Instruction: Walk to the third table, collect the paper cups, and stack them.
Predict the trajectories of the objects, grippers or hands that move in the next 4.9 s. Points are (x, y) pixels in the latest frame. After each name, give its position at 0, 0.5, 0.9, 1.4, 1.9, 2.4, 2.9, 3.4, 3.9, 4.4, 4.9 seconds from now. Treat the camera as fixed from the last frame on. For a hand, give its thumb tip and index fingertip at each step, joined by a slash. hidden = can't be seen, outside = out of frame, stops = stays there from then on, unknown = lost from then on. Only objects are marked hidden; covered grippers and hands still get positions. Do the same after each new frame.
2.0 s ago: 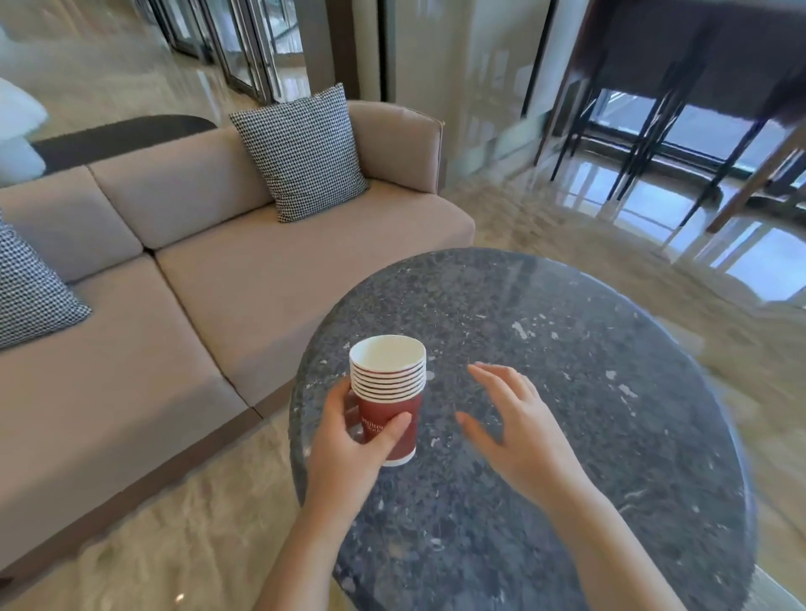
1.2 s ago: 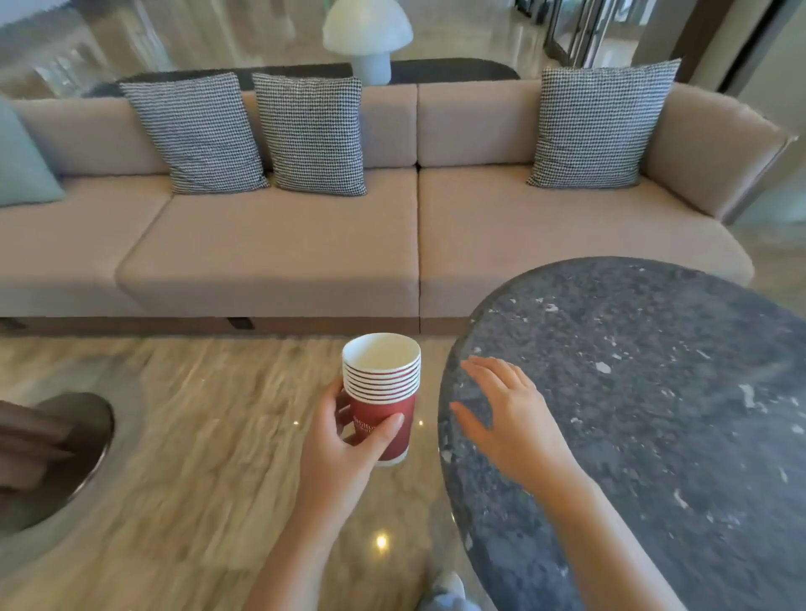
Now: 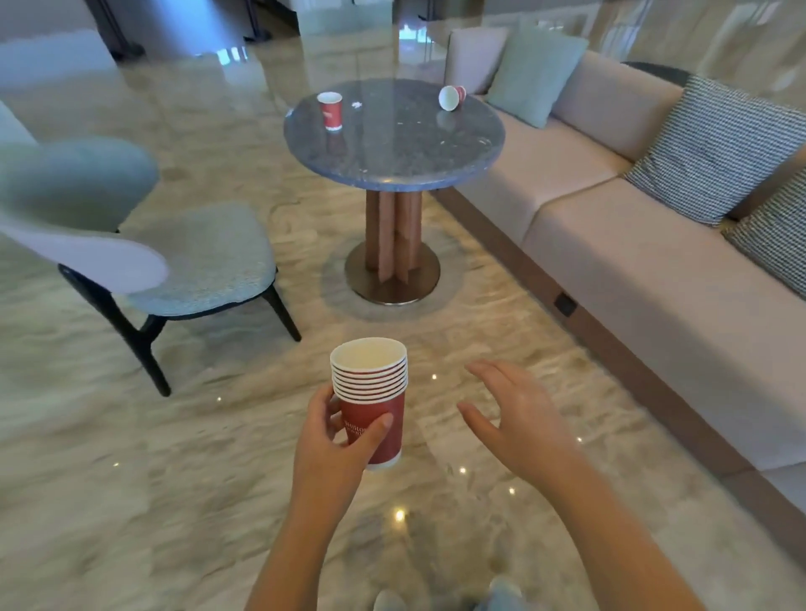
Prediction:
stack of red paper cups: (370, 399) (403, 289) (453, 201) (419, 145) (402, 104) (431, 73) (428, 74) (423, 84) (421, 81) (423, 85) (424, 88)
red paper cup: (452, 97) (452, 97) (452, 97) (452, 97) (452, 97) (452, 97) (452, 97) (452, 97) (451, 97) (455, 100) (449, 78)
left hand: (388, 420)/(355, 384) (416, 301)/(386, 273) (463, 211)/(440, 187) (427, 154)/(411, 135) (407, 111)/(393, 94) (436, 79)/(422, 66) (434, 81)/(420, 67) (428, 91)/(415, 77) (426, 90)/(413, 73) (429, 92)/(415, 77) (429, 96)/(415, 81)
right hand: (457, 403)/(464, 362) (464, 288)/(467, 263) (504, 212)/(507, 194) (458, 165)/(463, 153) (435, 111)/(441, 102) (465, 86)/(467, 76) (464, 95)/(460, 79) (459, 102)/(447, 85) (454, 105)/(439, 86) (452, 106)/(447, 88) (441, 76)/(451, 59)

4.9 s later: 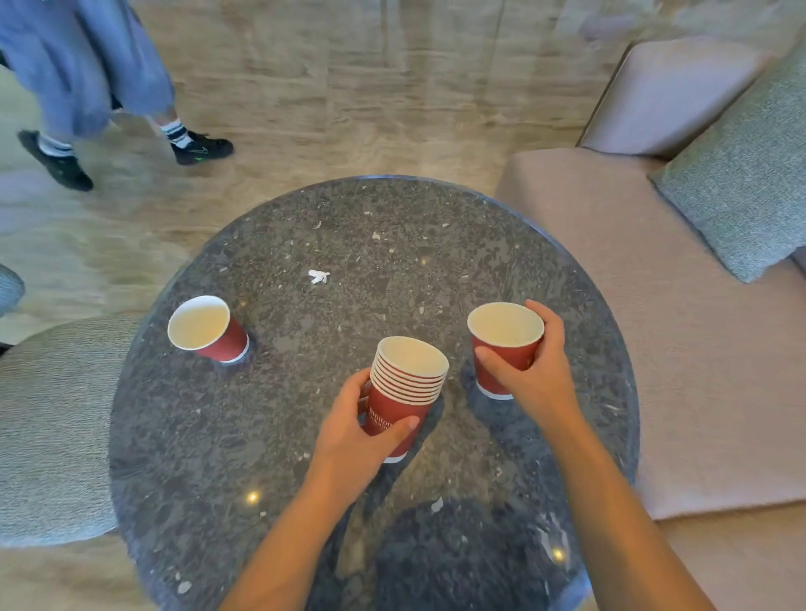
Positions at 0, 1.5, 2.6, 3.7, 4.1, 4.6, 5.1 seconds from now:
stack of red paper cups: (404, 397) (403, 397) (390, 411) outside outside (45, 343) (73, 315)
red paper cup: (504, 348) (430, 360) (411, 379) hidden hidden hidden hidden
left hand: (413, 420)/(386, 373) (419, 432)/(391, 365) (404, 454)/(371, 383) outside outside (46, 371)/(31, 316) (81, 338)/(56, 292)
right hand: (477, 351)/(528, 299) (436, 389)/(451, 334) (416, 413)/(428, 360) (47, 460)/(75, 421) (77, 412)/(123, 373) (149, 334)/(221, 293) (167, 335)/(226, 291)

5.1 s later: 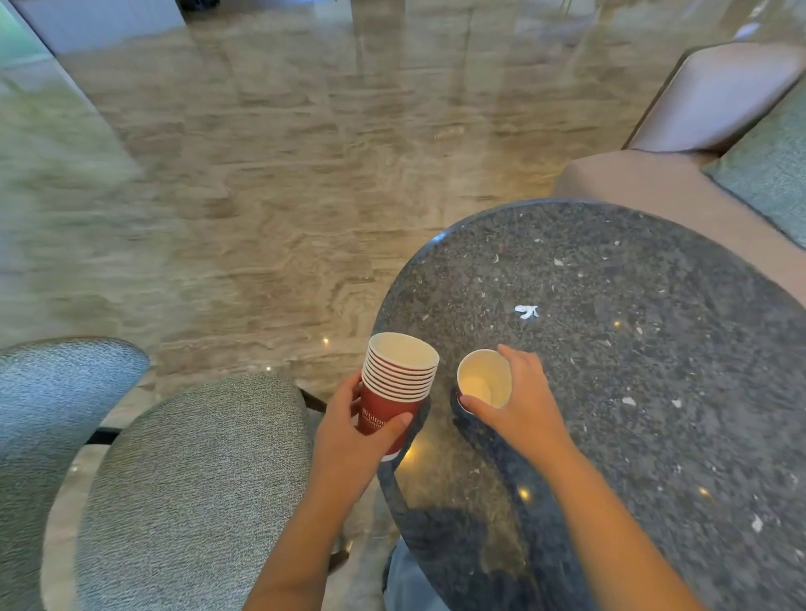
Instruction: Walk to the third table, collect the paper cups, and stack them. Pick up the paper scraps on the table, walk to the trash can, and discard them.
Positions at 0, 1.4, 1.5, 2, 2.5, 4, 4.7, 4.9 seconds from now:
stack of red paper cups: (395, 393) (381, 457) (383, 461) (391, 479) (405, 483) (427, 353) (445, 308) (441, 306)
red paper cup: (482, 382) (444, 420) (440, 429) (434, 456) (443, 455) hidden hidden hidden
left hand: (408, 416)/(374, 372) (389, 500)/(363, 425) (389, 505)/(365, 429) (402, 525)/(376, 445) (411, 534)/(386, 454) (435, 384)/(405, 333) (454, 339)/(433, 289) (450, 333)/(425, 289)
right hand: (459, 397)/(496, 341) (450, 439)/(466, 372) (444, 450)/(456, 383) (433, 487)/(437, 412) (429, 495)/(434, 422) (516, 356)/(524, 333) (522, 318)/(533, 299) (518, 320)/(525, 301)

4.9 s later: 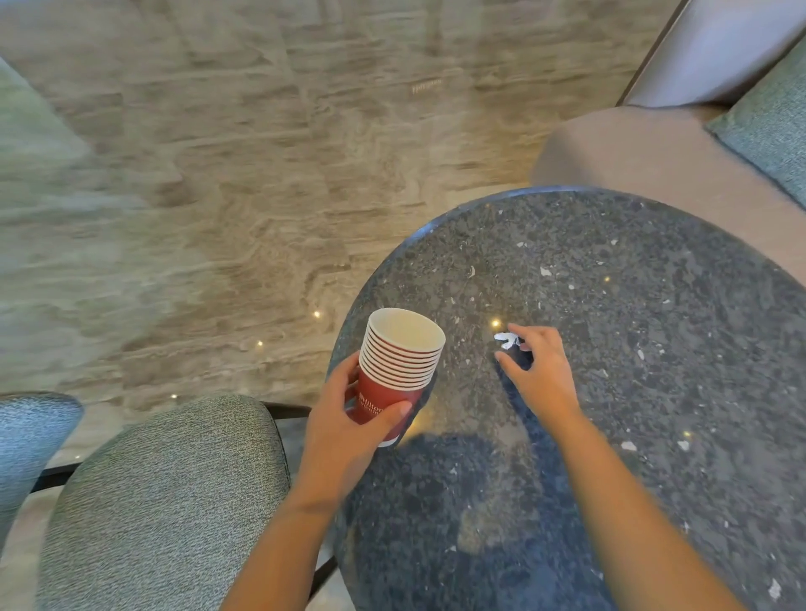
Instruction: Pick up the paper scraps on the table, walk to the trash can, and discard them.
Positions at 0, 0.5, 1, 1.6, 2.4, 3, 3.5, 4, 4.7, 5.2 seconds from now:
stack of red paper cups: (395, 370) (383, 379) (368, 410) (276, 531) outside outside outside hidden hidden hidden
white paper scrap: (509, 340) (488, 362) (472, 399) (420, 468) outside outside outside hidden hidden hidden
left hand: (409, 405)/(373, 350) (398, 414)/(360, 360) (379, 450)/(336, 383) (298, 570)/(231, 513) outside outside outside unknown
right hand: (498, 352)/(507, 326) (488, 367)/(487, 354) (468, 398)/(470, 400) (421, 467)/(425, 477) outside outside outside unknown

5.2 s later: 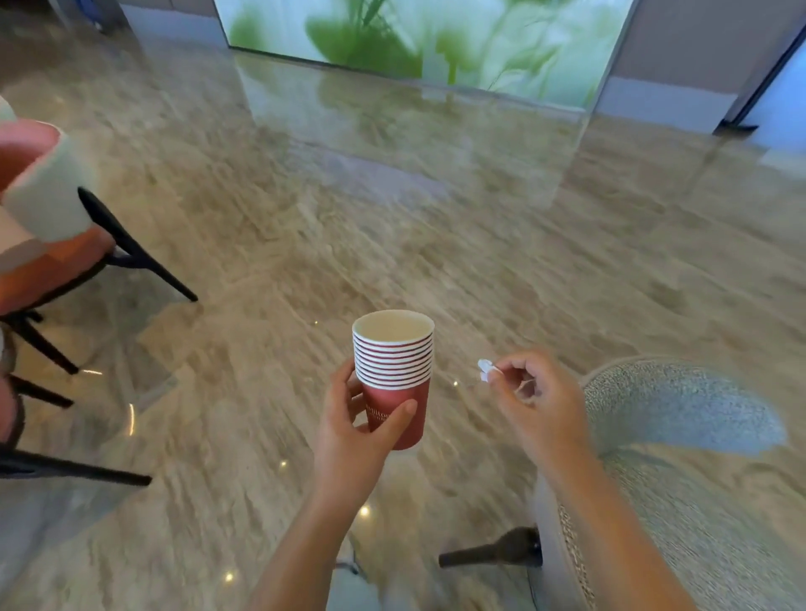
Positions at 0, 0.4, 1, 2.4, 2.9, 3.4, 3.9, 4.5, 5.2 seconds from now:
stack of red paper cups: (393, 377) (395, 235) (530, 171) outside outside outside outside outside outside
white paper scrap: (487, 369) (454, 234) (582, 184) outside outside outside outside outside outside
left hand: (410, 407)/(369, 357) (399, 261)/(381, 219) (528, 182)/(525, 160) outside outside outside outside outside outside
right hand: (484, 374)/(490, 374) (455, 241)/(454, 234) (579, 187)/(581, 183) outside outside outside outside outside outside

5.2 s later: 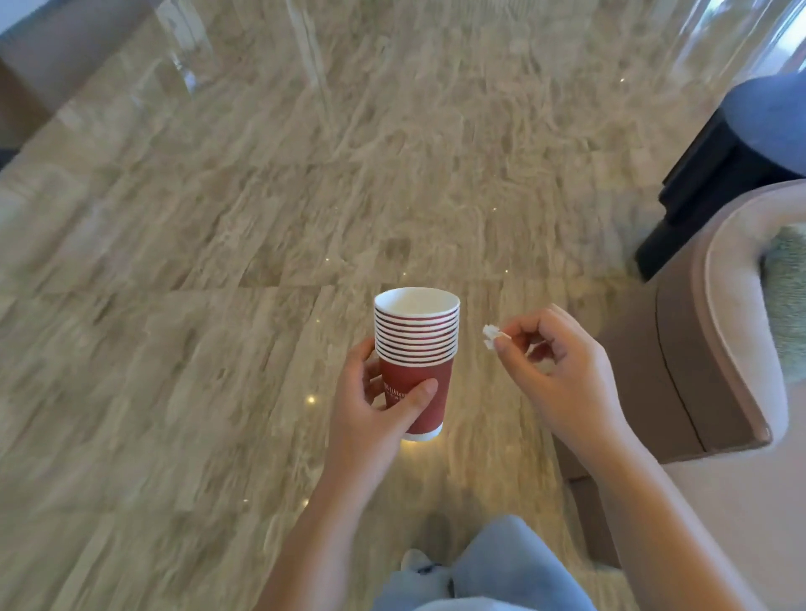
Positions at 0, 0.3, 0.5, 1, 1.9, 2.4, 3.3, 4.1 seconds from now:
stack of red paper cups: (417, 362) (462, 212) (495, 117) (483, 36) outside outside outside outside
white paper scrap: (492, 335) (532, 194) (558, 107) (537, 27) outside outside outside outside
left hand: (434, 389)/(395, 337) (472, 232)/(445, 198) (506, 125)/(477, 108) (492, 38)/(471, 34) outside outside outside outside
right hand: (493, 341)/(502, 345) (530, 197)/(536, 198) (556, 113)/(562, 112) (536, 33)/(539, 27) outside outside outside outside

